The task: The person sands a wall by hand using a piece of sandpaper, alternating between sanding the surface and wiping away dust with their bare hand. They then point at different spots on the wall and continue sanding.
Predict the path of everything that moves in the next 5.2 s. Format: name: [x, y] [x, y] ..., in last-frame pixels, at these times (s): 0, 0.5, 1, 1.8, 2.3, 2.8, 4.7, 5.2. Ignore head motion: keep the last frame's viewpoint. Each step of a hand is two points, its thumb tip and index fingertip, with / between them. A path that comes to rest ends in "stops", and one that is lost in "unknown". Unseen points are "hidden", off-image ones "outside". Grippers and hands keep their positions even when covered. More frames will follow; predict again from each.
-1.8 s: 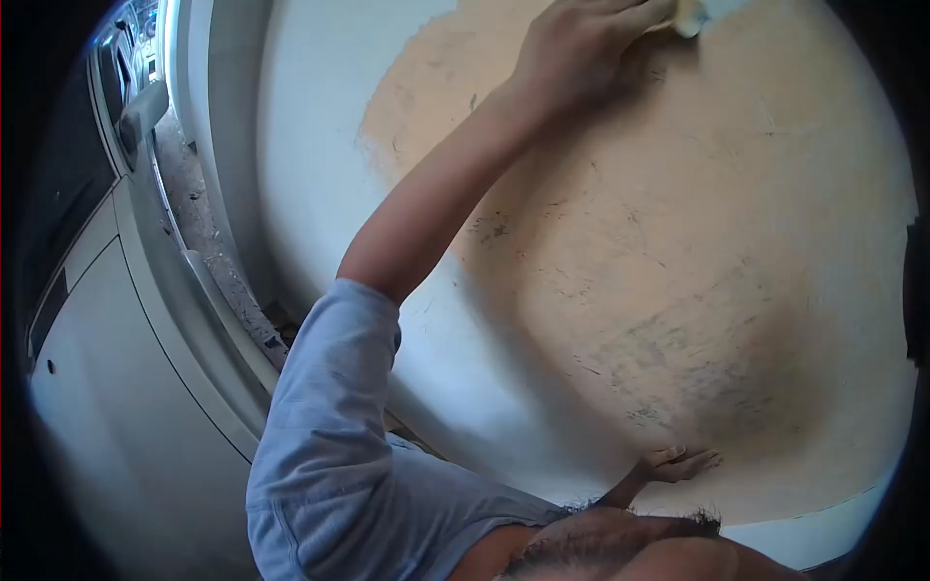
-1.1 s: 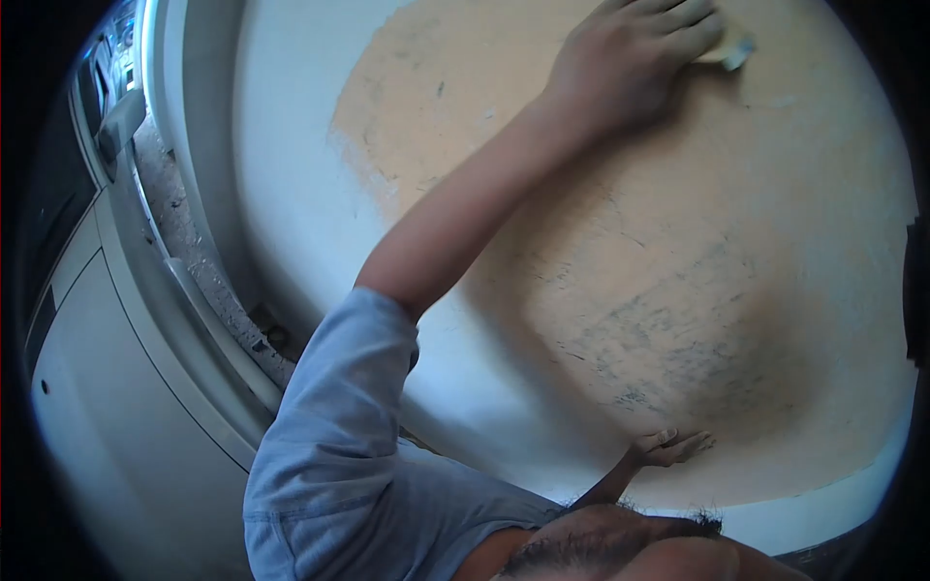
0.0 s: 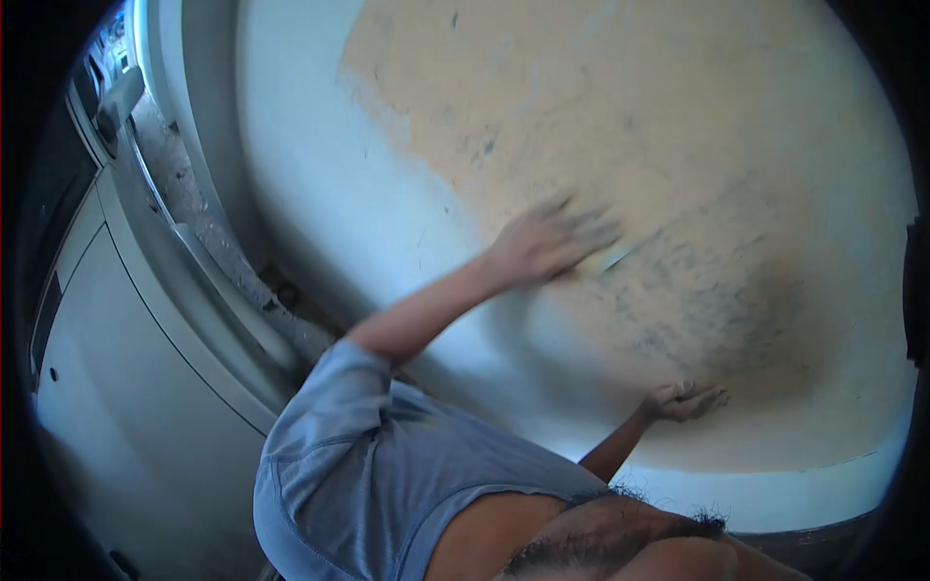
folded piece of sandpaper: [599, 257] [556, 347] [553, 345] [639, 312] [610, 272] hidden [608, 306] [721, 295]
left hand: [584, 262]/[616, 232] [541, 350]/[569, 344] [545, 344]/[552, 339] [514, 156]/[524, 104] [505, 142]/[515, 82] stops
right hand: [689, 386]/[723, 386] [685, 378]/[715, 376] [557, 360]/[550, 339] [610, 308]/[620, 289] [597, 270]/[609, 245] [724, 216]/[740, 189] [594, 285]/[599, 261] [692, 292]/[709, 275]

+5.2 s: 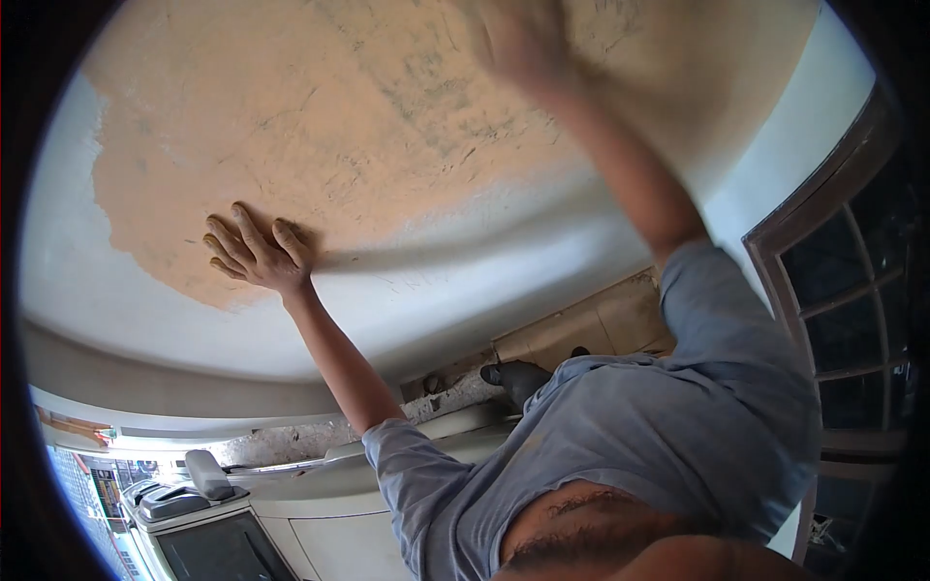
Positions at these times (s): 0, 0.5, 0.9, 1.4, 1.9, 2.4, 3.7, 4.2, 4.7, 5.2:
folded piece of sandpaper: [494, 17] outside outside [710, 26] [681, 93] [672, 87] [626, 109] [601, 34] hidden hidden
right hand: [481, 54]/[458, 32] outside [638, 39]/[627, 18] [705, 26]/[699, 10] [669, 101]/[664, 79] [666, 93]/[667, 71] [604, 109]/[602, 85] [577, 58]/[571, 38] outside outside

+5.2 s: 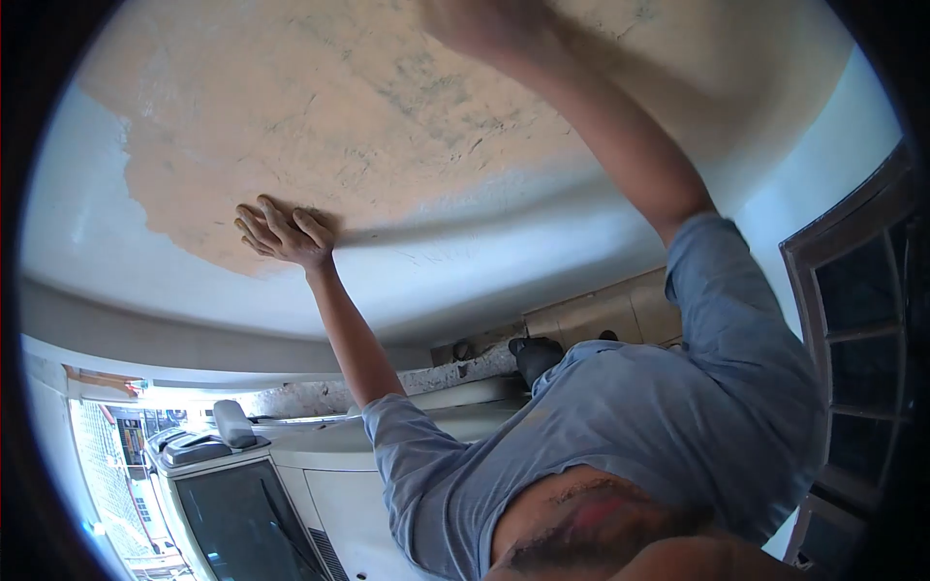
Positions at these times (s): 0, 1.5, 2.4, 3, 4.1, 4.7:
folded piece of sandpaper: hidden [308, 145] [471, 136] [569, 114] [702, 83] [738, 218]
left hand: [296, 209]/[258, 196] [291, 213]/[263, 196] [293, 214]/[262, 199] [294, 214]/[259, 201] [303, 199]/[255, 195] [677, 117]/[690, 86]
right hand: outside [303, 170]/[284, 156] [459, 142]/[435, 141] [554, 115]/[533, 105] [691, 91]/[680, 67] [750, 215]/[740, 222]

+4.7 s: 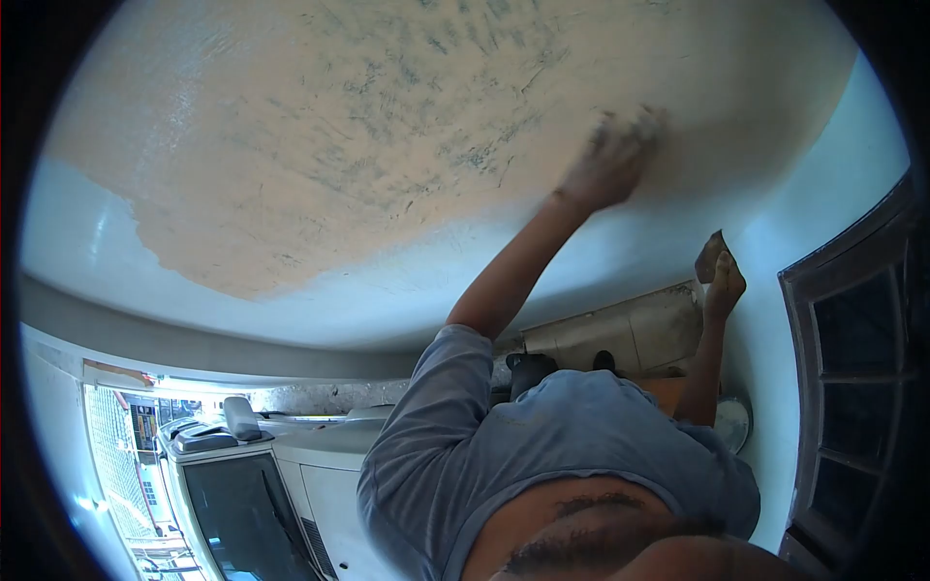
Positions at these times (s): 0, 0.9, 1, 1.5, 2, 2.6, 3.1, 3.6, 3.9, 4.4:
folded piece of sandpaper: [711, 257] [677, 286] [691, 288] [677, 289] [706, 321] [705, 351] [710, 347] [569, 287] [549, 312] [517, 351]
left hand: [628, 155]/[640, 121] [597, 193]/[610, 162] [542, 169]/[525, 129] unknown
right hand: [724, 255]/[713, 262] [676, 282]/[672, 273] [688, 286]/[683, 278] [677, 286]/[674, 280] [708, 317]/[704, 311] [708, 346]/[705, 341] [710, 343]/[708, 354] [577, 287]/[573, 279] [539, 316]/[541, 313] [493, 328]/[494, 322]

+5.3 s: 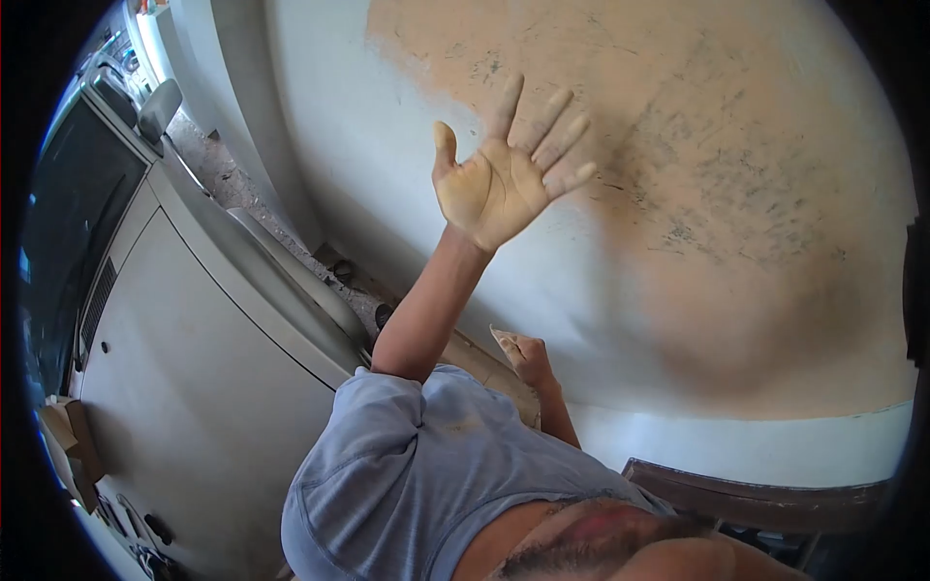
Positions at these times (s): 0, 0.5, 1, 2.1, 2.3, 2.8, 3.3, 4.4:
folded piece of sandpaper: [504, 341] [512, 345] [517, 346] [514, 349] [519, 347] [517, 349] [519, 357] [522, 363]
right hand: [503, 338]/[498, 329] [510, 343]/[506, 334] [516, 343]/[520, 353] [514, 348]/[517, 352] [519, 342]/[515, 335] [517, 345]/[516, 348] [522, 358]/[520, 352] [524, 362]/[520, 352]

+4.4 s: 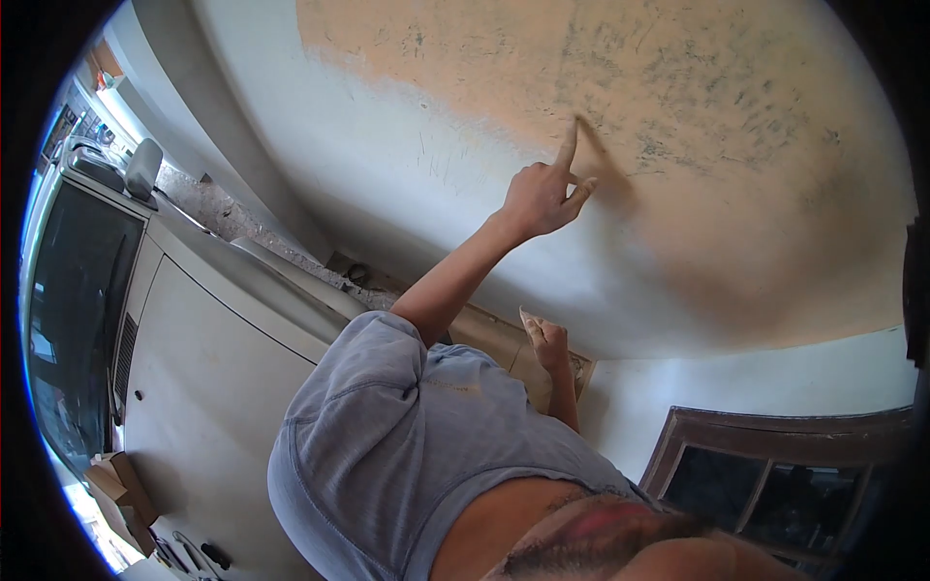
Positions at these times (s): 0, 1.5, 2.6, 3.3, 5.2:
folded piece of sandpaper: [530, 322] [534, 328] [529, 328] [572, 310] hidden
left hand: [596, 198]/[586, 136] [559, 148]/[628, 148] [499, 146]/[567, 157] [540, 122]/[528, 80] [497, 32]/outside
right hand: [531, 320]/[526, 311] [535, 325]/[530, 314] [531, 326]/[527, 315] [573, 311]/[571, 298] [804, 166]/[813, 153]

